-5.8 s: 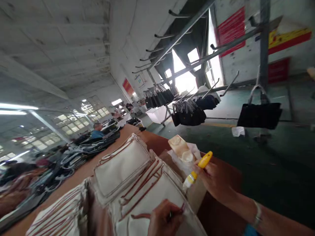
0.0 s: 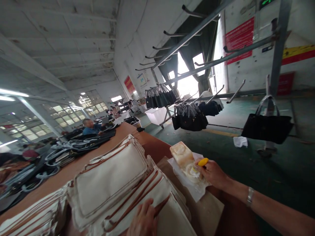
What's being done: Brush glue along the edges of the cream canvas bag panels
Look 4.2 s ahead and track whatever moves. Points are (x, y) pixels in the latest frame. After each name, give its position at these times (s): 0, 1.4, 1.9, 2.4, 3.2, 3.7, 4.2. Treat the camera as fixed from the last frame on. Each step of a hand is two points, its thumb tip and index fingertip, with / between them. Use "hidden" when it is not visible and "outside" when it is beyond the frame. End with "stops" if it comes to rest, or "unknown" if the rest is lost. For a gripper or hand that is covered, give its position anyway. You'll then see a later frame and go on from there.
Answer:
yellow-handled glue brush: (199, 165) (212, 207) (237, 218) (288, 202) (195, 202) (192, 216) (204, 221)
cream canvas bag panel: (166, 221) outside outside outside outside outside outside
left hand: (151, 217)/(158, 211) outside outside outside (170, 228)/(173, 231) outside outside
right hand: (196, 165)/(196, 168) (209, 204)/(208, 207) (234, 202)/(237, 214) (289, 186)/(292, 200) (192, 196)/(197, 207) (190, 200)/(195, 208) (197, 207)/(205, 219)

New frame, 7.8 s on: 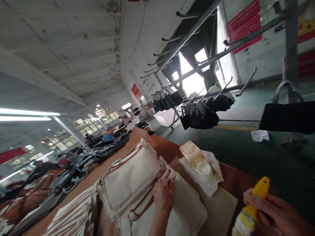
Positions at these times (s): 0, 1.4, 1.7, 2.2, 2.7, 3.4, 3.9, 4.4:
yellow-handled glue brush: hidden (219, 172) (225, 173) (219, 192) (215, 206) (266, 167) (239, 194) (204, 199)
cream canvas bag panel: (178, 210) (187, 222) (189, 228) outside outside outside outside outside
left hand: (171, 182)/(171, 183) (184, 204)/(182, 204) (183, 206)/(183, 206) (188, 224)/(190, 223) outside (129, 229)/outside outside (168, 214)/(169, 224)

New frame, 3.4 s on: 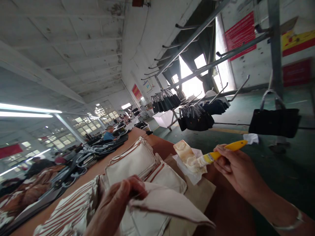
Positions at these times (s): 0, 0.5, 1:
yellow-handled glue brush: (220, 153) (208, 174) (185, 180)
cream canvas bag panel: (165, 208) (167, 221) (169, 219)
left hand: (131, 181)/(144, 199) (152, 216)/(149, 222) (159, 197)/(159, 205)
right hand: (219, 148)/(220, 155) (206, 168)/(208, 174) (183, 174)/(187, 180)

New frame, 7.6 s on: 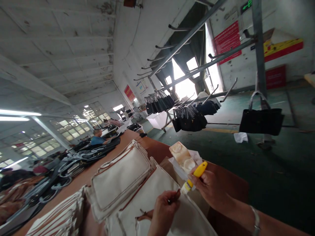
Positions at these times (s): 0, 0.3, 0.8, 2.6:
yellow-handled glue brush: (193, 178) (198, 175) (198, 181) (214, 175)
cream canvas bag panel: (181, 220) (183, 222) (186, 231) hidden
left hand: (178, 204)/(181, 198) (180, 210)/(184, 204) (186, 219)/(188, 218) unknown
right hand: (189, 175)/(191, 178) (192, 175)/(192, 176) (195, 171)/(200, 180) (214, 164)/(215, 173)

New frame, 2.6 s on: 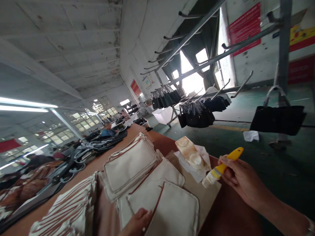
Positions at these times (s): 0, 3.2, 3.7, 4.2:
cream canvas bag panel: (153, 186) (153, 186) (153, 186) (164, 179)

